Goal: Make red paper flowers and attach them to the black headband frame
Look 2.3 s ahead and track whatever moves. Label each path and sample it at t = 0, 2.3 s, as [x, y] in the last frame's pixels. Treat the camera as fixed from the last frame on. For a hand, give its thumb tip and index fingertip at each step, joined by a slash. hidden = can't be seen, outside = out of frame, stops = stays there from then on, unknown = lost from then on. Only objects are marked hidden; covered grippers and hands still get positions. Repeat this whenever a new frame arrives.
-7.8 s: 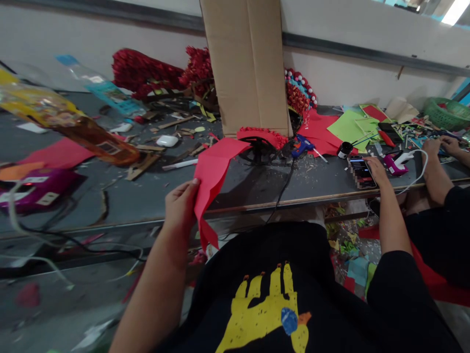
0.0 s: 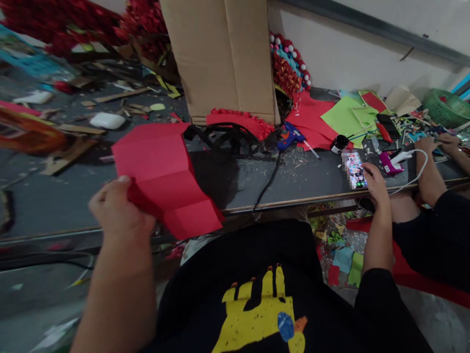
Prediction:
left hand: [128, 172]/[122, 191] [128, 168]/[113, 200]

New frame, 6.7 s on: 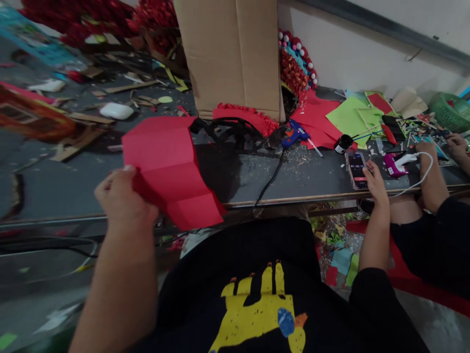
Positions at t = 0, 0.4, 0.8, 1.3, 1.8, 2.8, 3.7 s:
creased red paper sheet: [172, 173] [171, 174] [149, 180] [275, 183] [234, 244] [222, 247] [230, 214]
left hand: [135, 168]/[125, 177] [131, 158]/[131, 184] [92, 174]/[104, 201] [216, 233]/[208, 238] [215, 244]/[211, 248] [205, 246]/[211, 245] [193, 214]/[172, 236]
right hand: [363, 168]/[366, 160] [368, 166]/[368, 160] [381, 182]/[376, 177] [189, 265]/[199, 228] [248, 237]/[268, 237] [246, 246]/[266, 242] [270, 237]/[269, 223]

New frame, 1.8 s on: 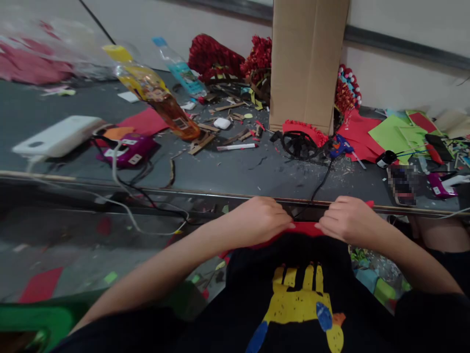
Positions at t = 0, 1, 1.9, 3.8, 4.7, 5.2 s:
creased red paper sheet: [304, 228] [298, 229] [298, 205] [292, 213] [300, 219] [301, 187]
left hand: [292, 225]/[284, 229] [290, 224]/[287, 226] [281, 200]/[264, 214] unknown
right hand: [317, 225]/[328, 229] [318, 230]/[328, 232] [326, 230]/[321, 220] [346, 195]/[348, 197] [345, 175]/[339, 172] [351, 170]/[348, 161]

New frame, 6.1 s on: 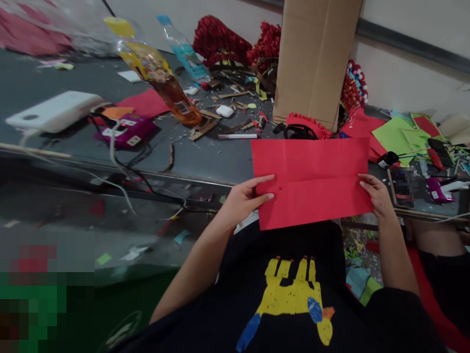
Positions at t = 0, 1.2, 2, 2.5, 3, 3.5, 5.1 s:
creased red paper sheet: [312, 181] [312, 178] [300, 183] [293, 186] [299, 194] [298, 189] [290, 203]
left hand: [276, 195]/[274, 176] [272, 186]/[278, 188] [261, 187]/[265, 187] [305, 197]/[307, 198] [276, 197]/[276, 200] [256, 190]/[256, 194] [281, 192]/[282, 180]
right hand: [359, 182]/[358, 176] [334, 191]/[334, 183] [319, 192]/[316, 191] [311, 198]/[306, 197] [339, 202]/[333, 203] [354, 193]/[346, 192] [315, 256]/[293, 236]

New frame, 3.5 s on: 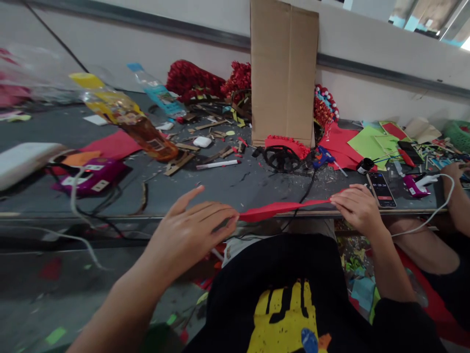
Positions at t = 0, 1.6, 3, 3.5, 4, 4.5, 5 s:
creased red paper sheet: [279, 208] [274, 223] [288, 188] [281, 224] [272, 240] [274, 243] [279, 247]
left hand: [234, 217]/[236, 221] [262, 215]/[264, 202] [250, 183]/[257, 183] [256, 190]/[254, 183] [247, 209]/[248, 207] [248, 218]/[253, 217] [249, 231]/[268, 223]
right hand: [334, 202]/[328, 203] [296, 275]/[271, 258] [325, 184]/[320, 181] [320, 196]/[314, 191] [372, 192]/[392, 183] [372, 188]/[389, 177] [341, 194]/[343, 176]

